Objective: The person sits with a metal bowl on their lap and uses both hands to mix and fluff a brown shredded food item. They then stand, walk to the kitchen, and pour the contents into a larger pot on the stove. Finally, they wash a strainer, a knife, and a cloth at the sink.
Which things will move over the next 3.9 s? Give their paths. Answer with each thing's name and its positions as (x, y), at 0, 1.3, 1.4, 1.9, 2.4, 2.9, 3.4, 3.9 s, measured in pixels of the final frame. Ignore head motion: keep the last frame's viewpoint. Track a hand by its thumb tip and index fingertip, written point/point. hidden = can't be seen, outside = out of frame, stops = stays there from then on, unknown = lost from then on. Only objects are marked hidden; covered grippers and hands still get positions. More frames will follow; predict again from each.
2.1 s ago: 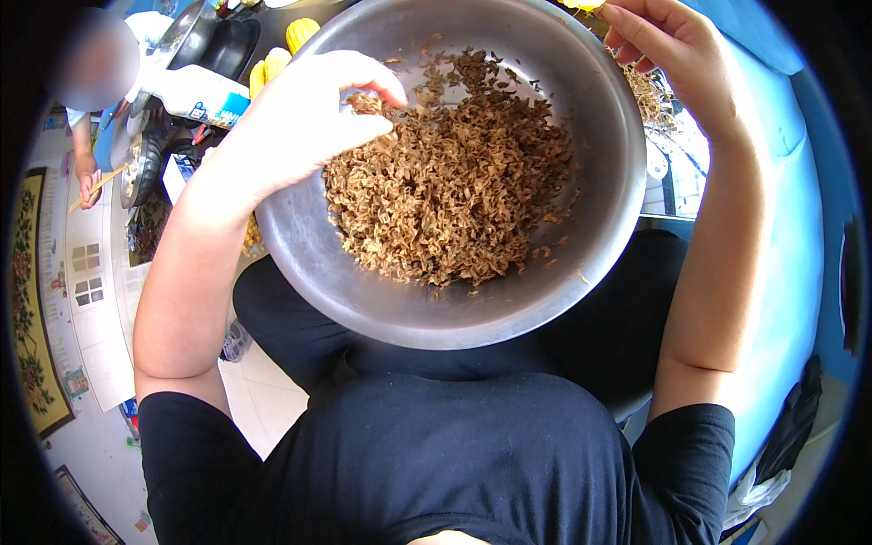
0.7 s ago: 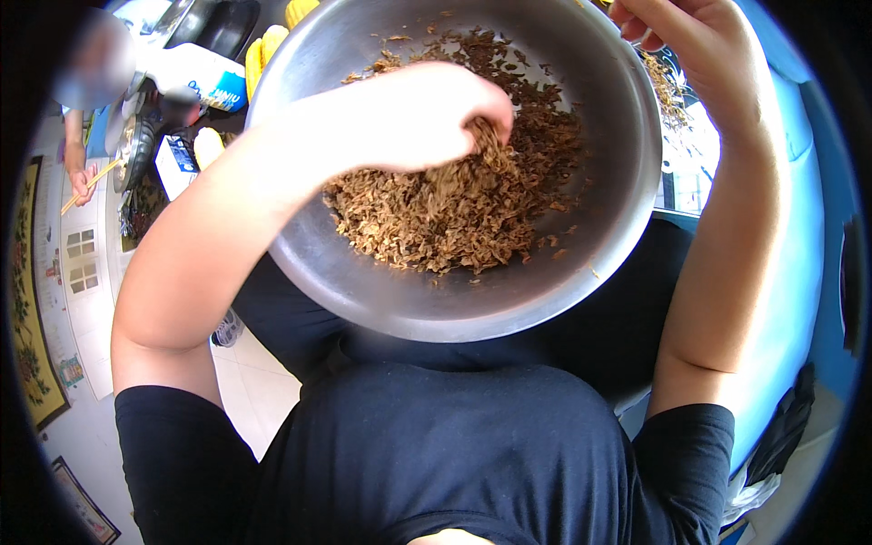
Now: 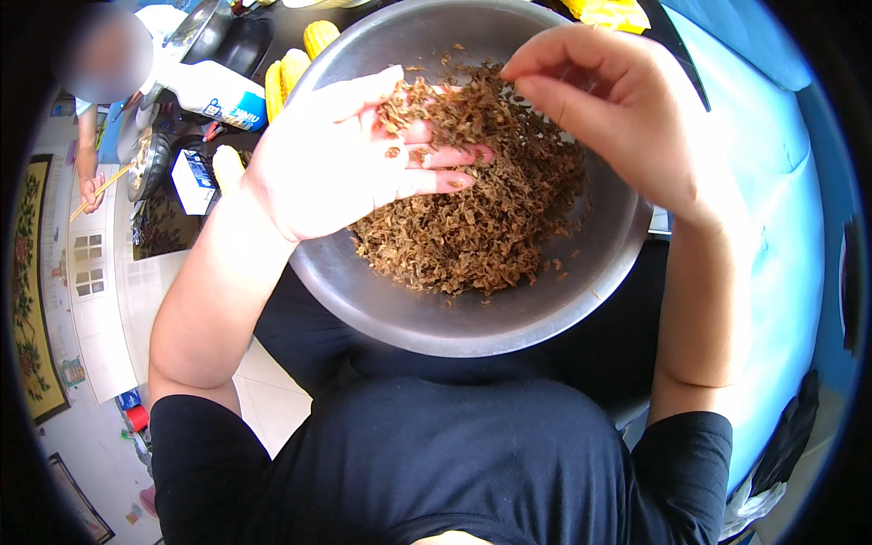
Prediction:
pile of brown shredded food: (466, 191) (472, 191) (472, 188) (459, 183) (461, 190) (470, 210) (462, 205) (466, 197)
left hand: (385, 70)/(459, 82) (375, 93)/(443, 99) (371, 90)/(452, 94) (341, 85)/(428, 74) (366, 95)/(445, 86) (333, 98)/(435, 97) (313, 90)/(412, 87) (423, 154)/(411, 131)
right hand: (527, 88)/(515, 71) (575, 83)/(574, 76) (563, 90)/(560, 80) (526, 103)/(523, 86) (498, 144)/(492, 114) (529, 138)/(530, 116) (522, 131)/(533, 113) (522, 143)/(534, 127)

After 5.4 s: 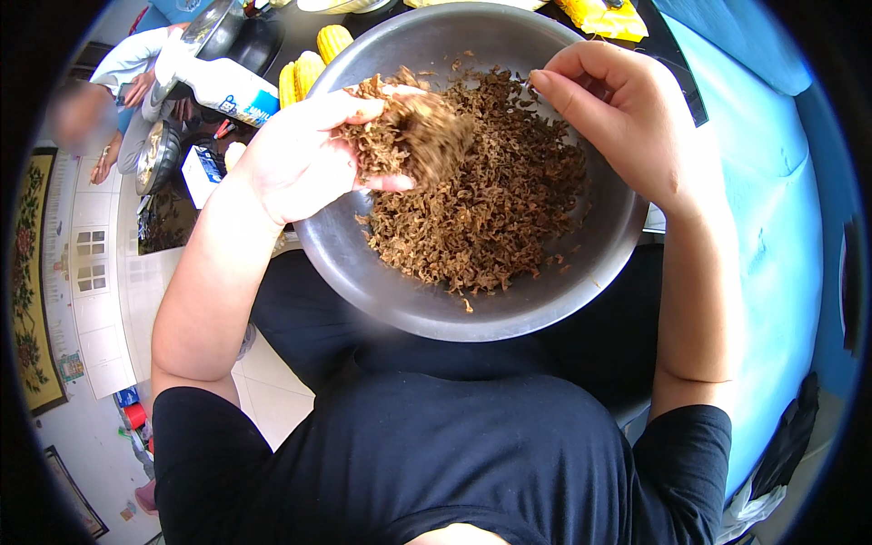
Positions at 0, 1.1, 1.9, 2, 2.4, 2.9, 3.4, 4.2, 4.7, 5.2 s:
left hand: (361, 90)/(411, 94) (440, 262)/(503, 193) (433, 77)/(445, 69) (424, 67)/(438, 67) (413, 46)/(444, 66) (491, 223)/(520, 145) (429, 80)/(447, 75) (439, 134)/(450, 107) (387, 8)/(484, 71) (476, 110)/(478, 77)
right hand: (542, 86)/(549, 81) (538, 92)/(546, 87) (550, 88)/(557, 82) (545, 86)/(551, 81) (535, 85)/(545, 83) (540, 87)/(547, 82) (554, 90)/(562, 88) (555, 100)/(553, 86) (576, 94)/(565, 77) (597, 123)/(596, 106)

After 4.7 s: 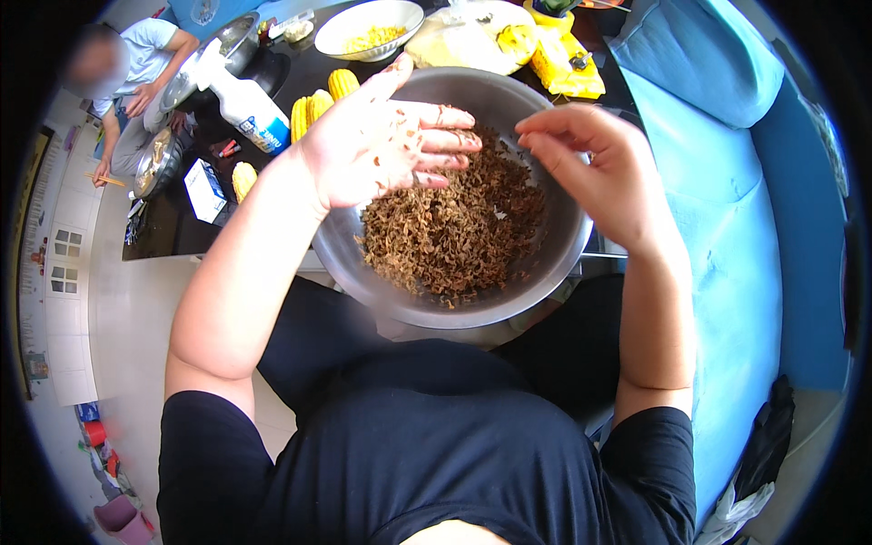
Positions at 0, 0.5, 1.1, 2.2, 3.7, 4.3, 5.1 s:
large stainless steel bowl: (452, 196) (452, 196) (451, 184) (440, 115) outside outside outside
pile of brown shredded food: (452, 221) (452, 221) (454, 207) (445, 125) (146, 542) outside outside
left hand: (409, 69)/(470, 124) (462, 154)/(465, 128) (448, 186)/(460, 152) (580, 85)/(481, 74) unknown
right hand: (535, 143)/(529, 131) (548, 162)/(549, 151) (556, 203)/(569, 218) (626, 157)/(597, 155) unknown

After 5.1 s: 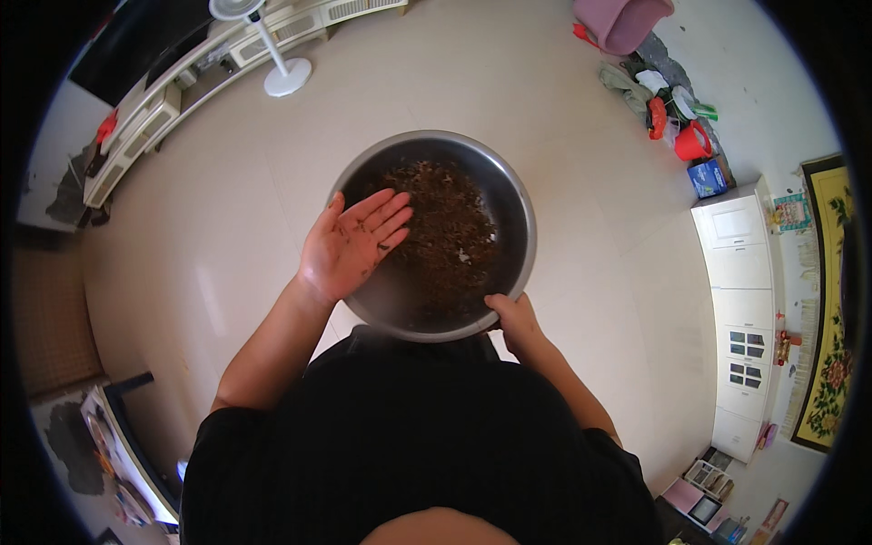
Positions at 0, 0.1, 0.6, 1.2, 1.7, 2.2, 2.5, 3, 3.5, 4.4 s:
large stainless steel bowl: (432, 234) (464, 178) (512, 57) (563, 11) outside outside outside outside outside outside
pile of brown shredded food: (433, 238) (466, 185) (508, 58) (558, 10) outside outside outside outside outside outside
left hand: (344, 186)/(392, 181) (382, 110)/(423, 111) (375, 18)/(386, 13) outside outside outside outside outside outside outside
right hand: (491, 291)/(483, 284) (512, 238)/(503, 235) (550, 86)/(541, 93) (574, 22)/(571, 28) outside outside outside outside outside outside

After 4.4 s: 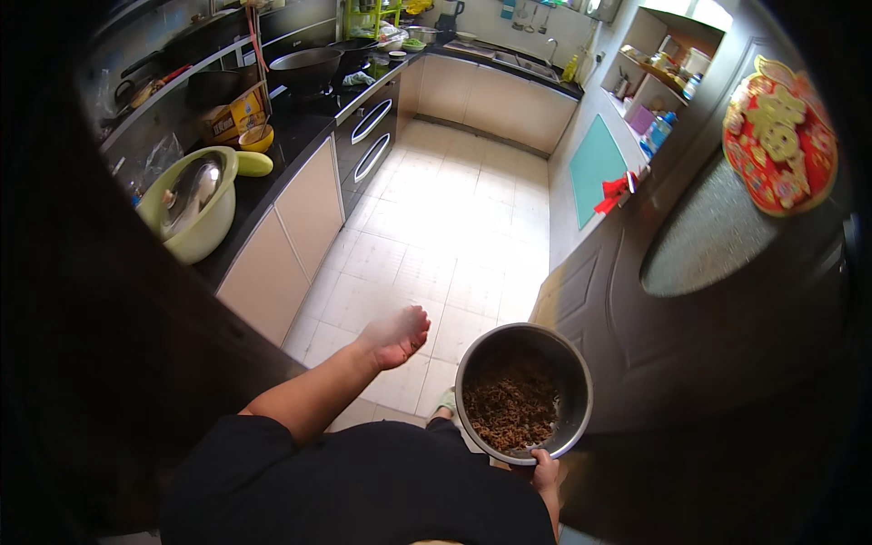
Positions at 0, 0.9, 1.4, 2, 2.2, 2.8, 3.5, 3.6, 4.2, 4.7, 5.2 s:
large stainless steel bowl: (523, 394) (514, 169) (474, 106) (436, 84) (430, 82) (431, 88) (432, 99) stops
pile of brown shredded food: (512, 406) (511, 179) (473, 113) (434, 89) (428, 86) (430, 92) (431, 100) stops
small metal stove knob: hidden hidden hidden (361, 129) (359, 133) (357, 135) (352, 141) stops
left hand: (408, 306)/(414, 309) (397, 154)/(401, 150) (371, 130)/(373, 128) (360, 130)/(367, 134) (356, 134)/(365, 137) (353, 138)/(363, 138) (348, 145)/(355, 142) stops
right hand: (535, 448)/(525, 447) (541, 190)/(535, 196) (499, 114)/(497, 119) (461, 80)/(460, 86) (455, 79)/(454, 84) (455, 83)/(454, 91) (456, 94)/(455, 101) stops

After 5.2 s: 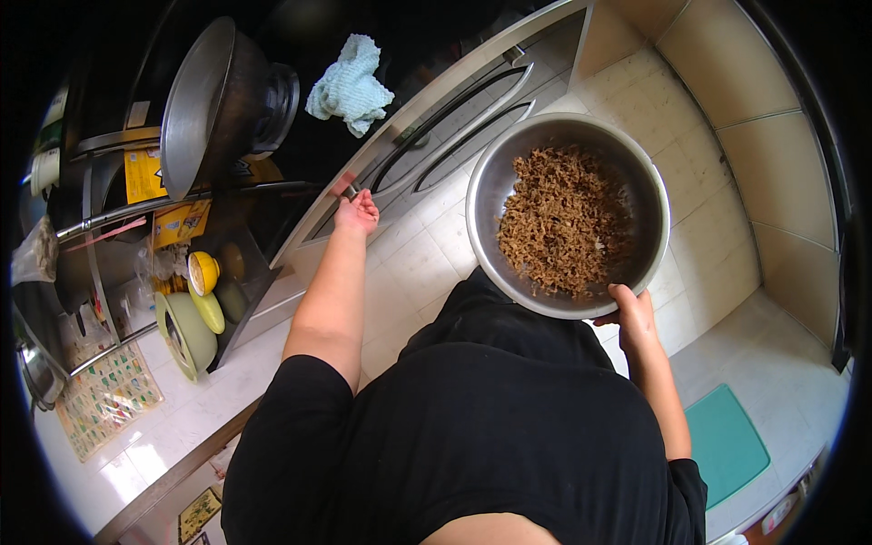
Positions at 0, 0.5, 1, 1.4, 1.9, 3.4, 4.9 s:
large stainless steel bowl: (568, 215) (548, 252) (449, 357) hidden (93, 157) (178, 59) (79, 202)
pile of brown shredded food: (561, 222) (543, 219) (494, 310) (127, 96) (203, 153) (255, 193) (254, 190)
small metal stove knob: (350, 192) hidden hidden hidden (377, 351) hidden hidden
left hand: (344, 196)/(365, 190) (383, 259)/(420, 205) (582, 301)/(567, 81) (205, 93)/(146, 27) (167, 163)/(181, 152) (162, 244)/(166, 208) (183, 165)/(147, 128)
right hand: (615, 286)/(604, 280) (638, 351)/(627, 337) (640, 430)/(636, 387) unknown

